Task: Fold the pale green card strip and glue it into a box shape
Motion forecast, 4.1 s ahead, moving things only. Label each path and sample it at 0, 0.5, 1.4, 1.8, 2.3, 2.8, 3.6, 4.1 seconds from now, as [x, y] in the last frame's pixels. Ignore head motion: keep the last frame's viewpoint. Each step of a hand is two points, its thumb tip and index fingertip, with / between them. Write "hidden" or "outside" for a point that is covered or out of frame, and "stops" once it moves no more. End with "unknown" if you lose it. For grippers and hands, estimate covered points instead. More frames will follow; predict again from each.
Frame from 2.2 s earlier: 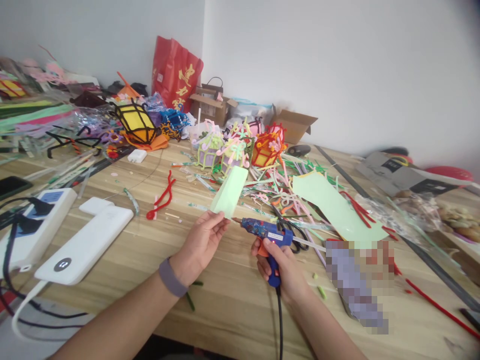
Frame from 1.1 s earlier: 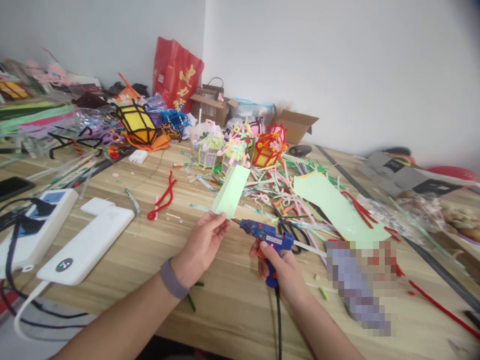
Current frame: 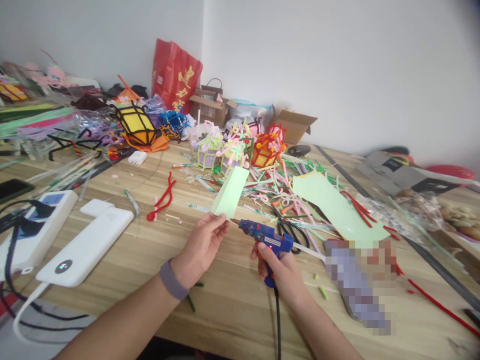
blue hot glue gun: [270, 241] [270, 241] [270, 241] [270, 241] [271, 241] [271, 241] [270, 241] [279, 236]
right hand: [257, 241]/[254, 256] [257, 241]/[256, 256] [258, 241]/[261, 263] [258, 241]/[262, 263] [257, 240]/[260, 261] [257, 240]/[261, 260] [257, 240]/[259, 260] [266, 233]/[262, 246]

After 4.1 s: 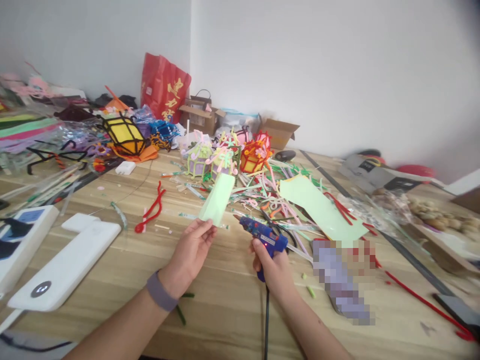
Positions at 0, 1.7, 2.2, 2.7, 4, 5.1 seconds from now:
blue hot glue gun: [265, 239] [242, 252] stops
stack of card sheets, pale green on top: [321, 210] [349, 203] [347, 202] hidden [347, 206] [352, 208]
left hand: [212, 221]/[207, 221] [201, 222]/[201, 217] [202, 222]/[201, 217] [202, 223]/[202, 219] [203, 221]/[199, 217] [205, 220]/[199, 218]
right hand: [252, 237]/[250, 250] [331, 209]/[335, 206] [324, 205]/[329, 202] unknown

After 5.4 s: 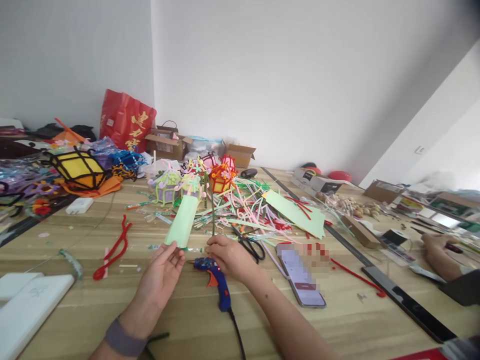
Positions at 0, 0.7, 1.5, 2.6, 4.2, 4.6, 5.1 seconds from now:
folded pale green card strip: [181, 222] [183, 221] [186, 219] [185, 214] [191, 217] [191, 218] [189, 213]
dark green pipe cleaner: [212, 207] [236, 191] [240, 243] [255, 207] hidden [275, 208] [275, 208]
pale green pipe cleaner: hidden hidden hidden hidden hidden [234, 221] [246, 244]
left hand: [177, 245]/[171, 246] [178, 245]/[172, 244] [182, 240]/[177, 240] [181, 235]/[175, 236] [185, 237]/[179, 237] [187, 238]/[182, 237] [189, 236]/[184, 235]
right hand: [211, 253]/[204, 255] [229, 239]/[224, 238] [225, 248]/[210, 245] [261, 213]/[261, 211] unknown

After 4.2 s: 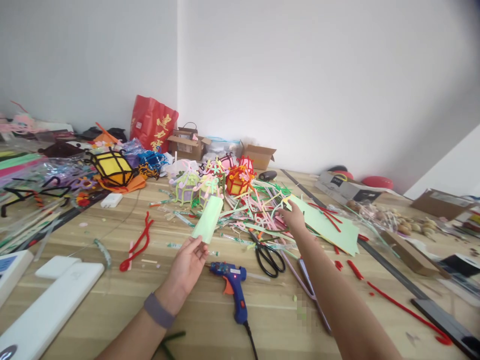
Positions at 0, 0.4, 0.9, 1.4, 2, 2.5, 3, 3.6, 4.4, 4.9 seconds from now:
pale green pipe cleaner: hidden [252, 227] [267, 255] [262, 266] [264, 269] stops
left hand: [201, 239]/[196, 239] [204, 240]/[199, 240] [205, 239]/[201, 237] [209, 238]/[204, 236] [209, 239]/[205, 237] [210, 240]/[205, 238] [213, 243]/[207, 241] stops

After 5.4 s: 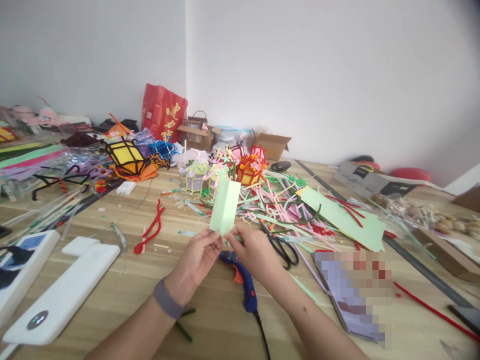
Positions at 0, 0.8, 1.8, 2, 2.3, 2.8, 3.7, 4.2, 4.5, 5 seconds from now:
pale green pipe cleaner: [289, 275] [286, 281] [281, 274] [282, 278] [280, 269] [279, 271] [279, 268] [277, 266] [274, 263] [273, 254]
left hand: [222, 232]/[217, 232] [223, 232]/[218, 216] [223, 233]/[218, 228] [225, 232]/[219, 229] [226, 233]/[218, 231] [229, 235]/[219, 234] stops

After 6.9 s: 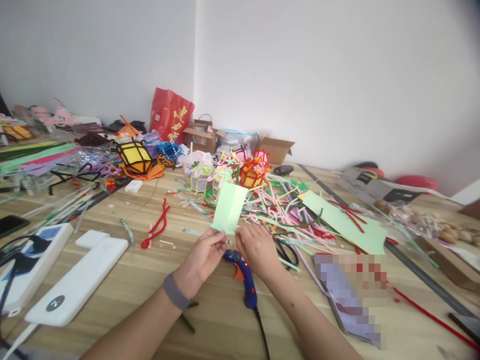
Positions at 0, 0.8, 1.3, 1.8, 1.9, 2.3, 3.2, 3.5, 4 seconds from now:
folded pale green card strip: [229, 209] [230, 214] [234, 216] [240, 217] [241, 218] [245, 219] [246, 220] stops
pale green pipe cleaner: [277, 238] [286, 260] [281, 257] [293, 281] [292, 280] [293, 279] [292, 286] stops
left hand: [227, 232]/[220, 232] [222, 233]/[223, 231] [234, 234]/[230, 239] [242, 242]/[240, 243] [241, 242]/[240, 244] [241, 244]/[240, 248] [245, 248]/[241, 250] [242, 248]/[241, 249] [239, 248]/[238, 252]
right hand: [238, 232]/[238, 238] [253, 242]/[247, 241] [248, 246]/[243, 235] [247, 245]/[243, 250] [247, 245]/[243, 247] [243, 247]/[243, 251] [243, 249]/[241, 255] [244, 248]/[241, 259] [245, 248]/[241, 260]

